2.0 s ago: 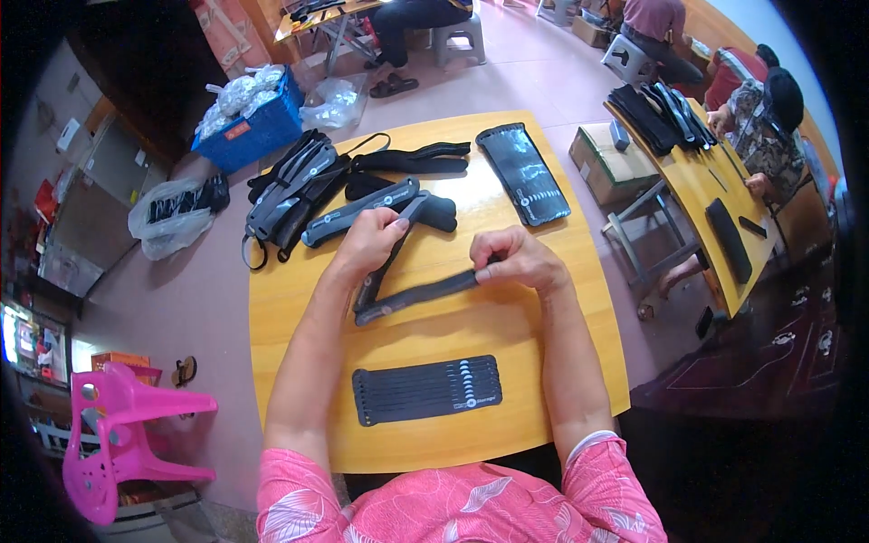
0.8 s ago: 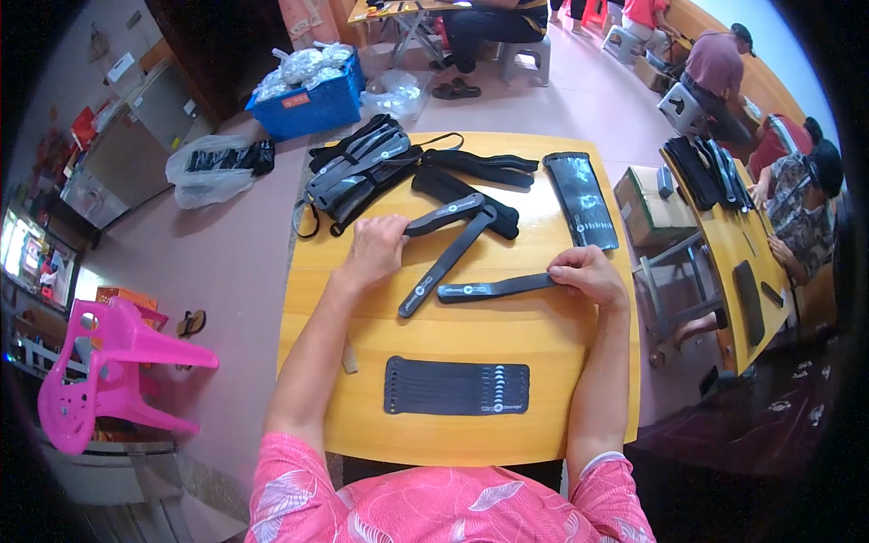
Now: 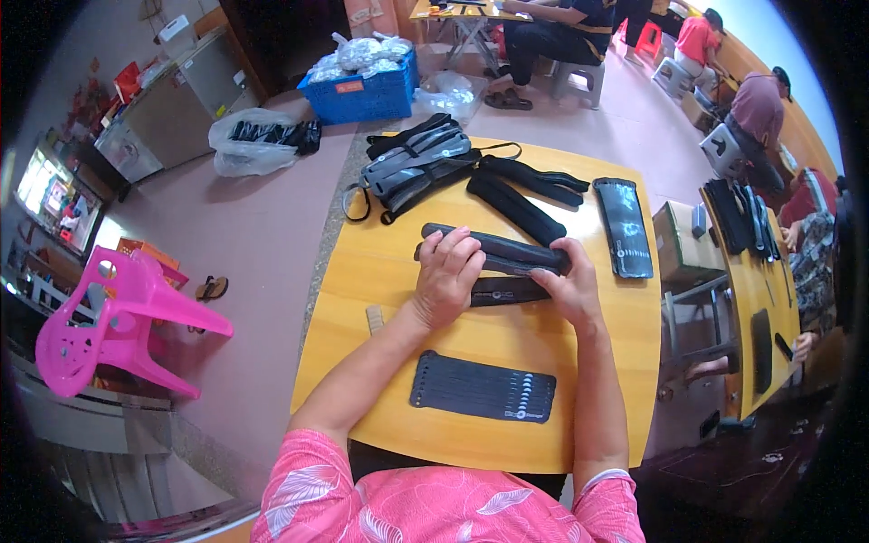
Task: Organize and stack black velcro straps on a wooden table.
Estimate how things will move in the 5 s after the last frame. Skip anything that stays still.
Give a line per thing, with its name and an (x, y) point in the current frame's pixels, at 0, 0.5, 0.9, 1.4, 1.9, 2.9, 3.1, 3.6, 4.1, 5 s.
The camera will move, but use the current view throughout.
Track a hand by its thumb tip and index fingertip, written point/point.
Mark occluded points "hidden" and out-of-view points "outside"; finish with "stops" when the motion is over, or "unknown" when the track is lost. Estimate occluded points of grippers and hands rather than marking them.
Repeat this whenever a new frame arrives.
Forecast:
thick stack of grey-faced velcro straps: (494, 250) (499, 242) (489, 238) (477, 231) (509, 239) stops
wavy bundle of black velcro straps: (535, 179) (535, 179) (535, 179) (515, 185) (527, 178) (517, 177) stops
single black velcro strap: hidden (407, 203) (429, 208) (405, 236) (389, 369) (455, 501) (450, 500) (460, 490) (466, 488) (469, 486)
left hand: (472, 271)/(482, 255) (390, 229)/(385, 220) (395, 240)/(388, 236) (373, 260)/(367, 257) (332, 383)/(326, 380) (403, 399)/(407, 389) (402, 390)/(411, 382) (398, 394)/(413, 386) (402, 397)/(416, 388) (412, 390)/(431, 372)
right hand: (533, 273)/(551, 248) (536, 261)/(555, 243) (498, 294)/(511, 257) (477, 246)/(491, 220) (461, 228)/(463, 199) (507, 510)/(502, 507) (497, 506)/(494, 504) (498, 496)/(499, 498) (496, 493)/(498, 494) (496, 495)/(493, 492)

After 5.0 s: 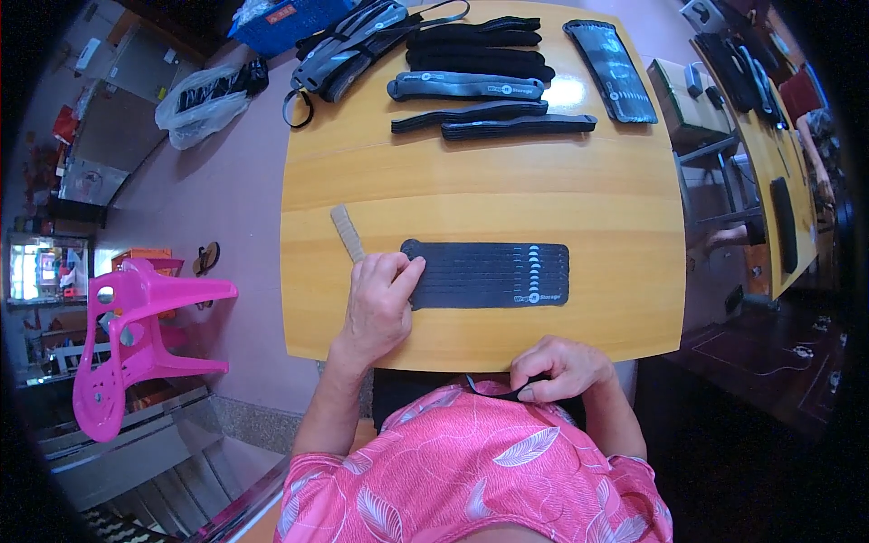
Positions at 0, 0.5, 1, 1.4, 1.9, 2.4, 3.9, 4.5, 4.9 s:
single black velcro strap: (492, 395) (492, 394) (480, 363) (467, 361) (482, 365) (483, 324) (482, 311) stops
left hand: (403, 291)/(420, 265) (401, 294)/(421, 264) (451, 368)/(465, 338) (410, 354)/(416, 345) (417, 352)/(421, 340) (405, 327)/(404, 318) (399, 308)/(396, 308) stops
right hand: (523, 401)/(520, 398) (524, 399)/(522, 396) (518, 381)/(514, 367) (535, 378)/(533, 369) (552, 369)/(548, 350) (563, 326)/(561, 318) (562, 303)/(564, 302) (564, 304)/(565, 304) unknown

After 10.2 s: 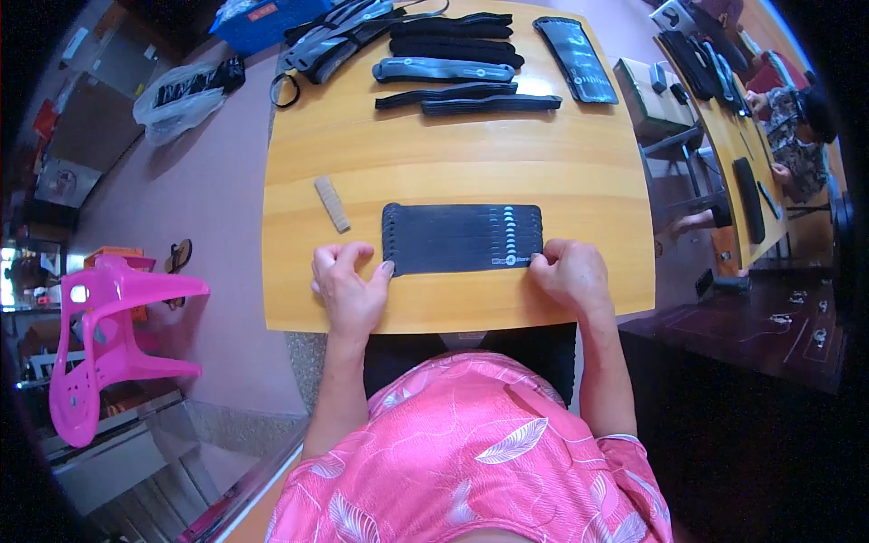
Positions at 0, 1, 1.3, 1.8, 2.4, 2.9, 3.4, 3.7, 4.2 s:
single black velcro strap: (463, 265) (456, 265) (417, 265) stops
small flat wooden stick: (331, 204) (331, 204) (331, 204) (306, 241) (545, 242) (551, 236) (544, 238) (548, 232) (484, 258)
left hand: (383, 269)/(364, 255) (432, 214)/(409, 169) (389, 202)/(381, 170) (313, 247)/(300, 219) (514, 279)/(521, 237) (519, 258)/(533, 214) (520, 261)/(533, 214) (520, 258)/(531, 213) (493, 286)/(487, 259)
right hand: (538, 258)/(547, 263) (471, 220)/(494, 179) (540, 209)/(545, 177) (579, 260)/(575, 238) (541, 255)/(542, 241) (559, 247)/(558, 225) (552, 254)/(552, 228) (549, 261)/(556, 229) (500, 299)/(503, 262)

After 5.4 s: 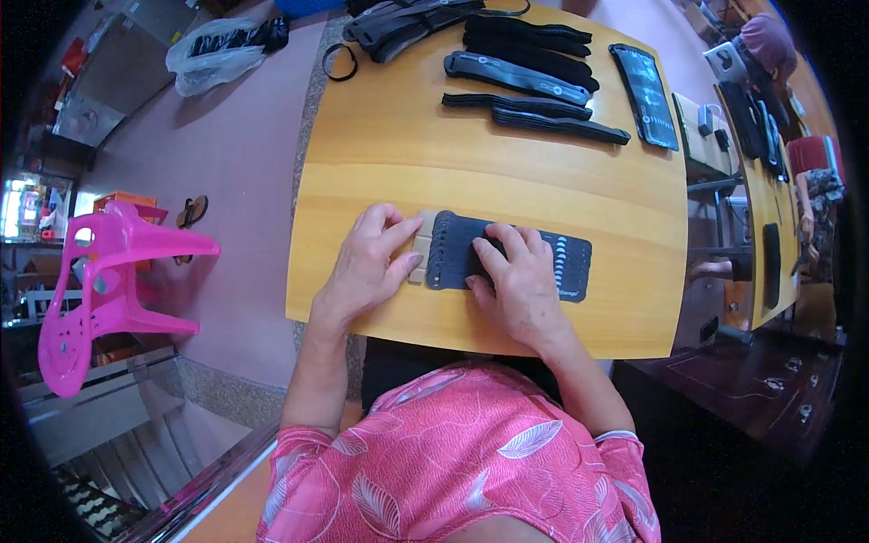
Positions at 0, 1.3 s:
right hand: (480, 284)/(480, 243) (444, 277)/(447, 237)

